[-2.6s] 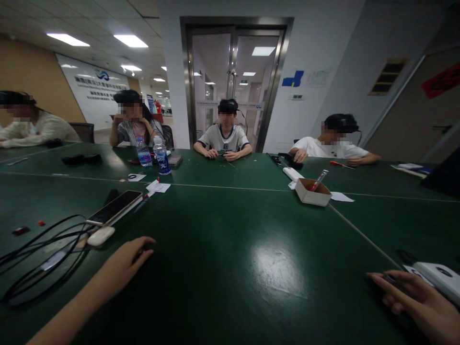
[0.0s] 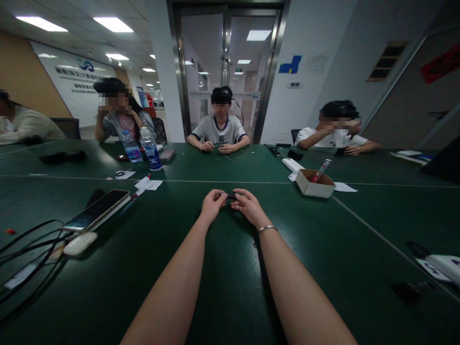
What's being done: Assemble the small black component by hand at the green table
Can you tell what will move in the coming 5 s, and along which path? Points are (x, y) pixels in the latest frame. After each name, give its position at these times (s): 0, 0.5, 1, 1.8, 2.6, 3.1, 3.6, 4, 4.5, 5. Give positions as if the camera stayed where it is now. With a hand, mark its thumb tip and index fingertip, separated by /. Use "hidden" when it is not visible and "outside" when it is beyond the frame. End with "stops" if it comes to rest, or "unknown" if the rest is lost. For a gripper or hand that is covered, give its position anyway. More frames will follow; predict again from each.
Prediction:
left hand: (229, 194)/(225, 194) (226, 193)/(225, 193) (228, 192)/(224, 197) (225, 191)/(223, 201) (223, 189)/(221, 204) (227, 193)/(223, 200) (226, 193)/(225, 193) stops

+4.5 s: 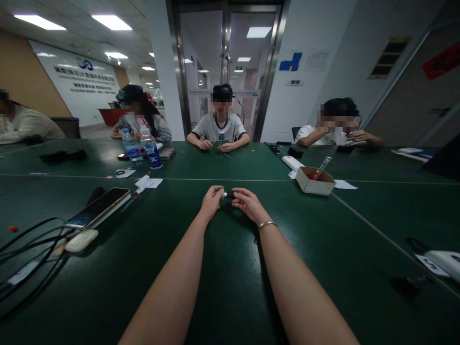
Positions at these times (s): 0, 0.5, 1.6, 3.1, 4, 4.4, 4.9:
left hand: (223, 189)/(223, 189) (223, 190)/(224, 190) (223, 196)/(224, 188) (225, 190)/(223, 199) (222, 191)/(224, 190) stops

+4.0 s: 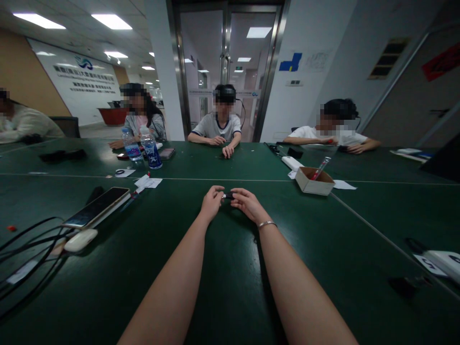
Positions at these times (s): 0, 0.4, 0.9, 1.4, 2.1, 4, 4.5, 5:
right hand: (232, 195)/(232, 191) (232, 195)/(232, 191) (232, 195)/(232, 191) (232, 195)/(233, 191) (226, 200)/(229, 196) (228, 200)/(229, 198) (226, 200)/(227, 197) (222, 201)/(225, 198)

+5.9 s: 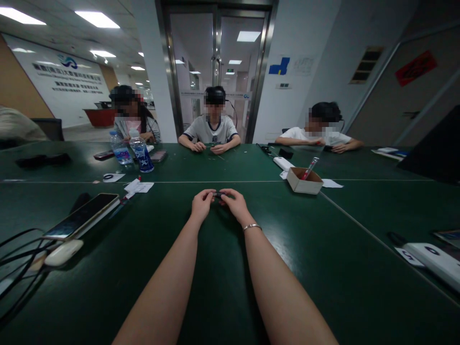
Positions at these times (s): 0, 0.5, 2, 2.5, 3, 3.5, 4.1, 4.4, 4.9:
left hand: (213, 193)/(216, 191) (212, 190)/(213, 192) (210, 187)/(211, 201) (210, 188)/(212, 201) (215, 196)/(216, 189) stops

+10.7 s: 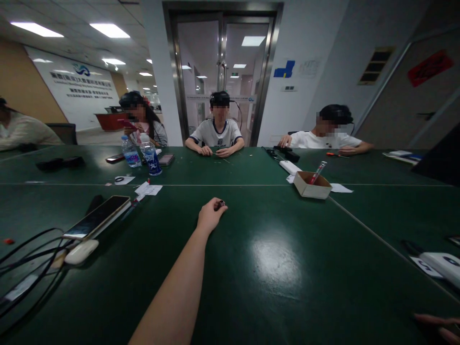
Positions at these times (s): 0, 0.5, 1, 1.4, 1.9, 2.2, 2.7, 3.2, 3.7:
small black component with silver metal end: (220, 204) (222, 204) (227, 203) stops
left hand: (226, 207)/(224, 204) (227, 207)/(225, 203) (228, 202)/(228, 199) (225, 199)/(222, 195) (229, 201)/(227, 198) (226, 198)/(224, 196) (225, 193)/(224, 202) (220, 194)/(219, 209) (219, 194)/(218, 207)

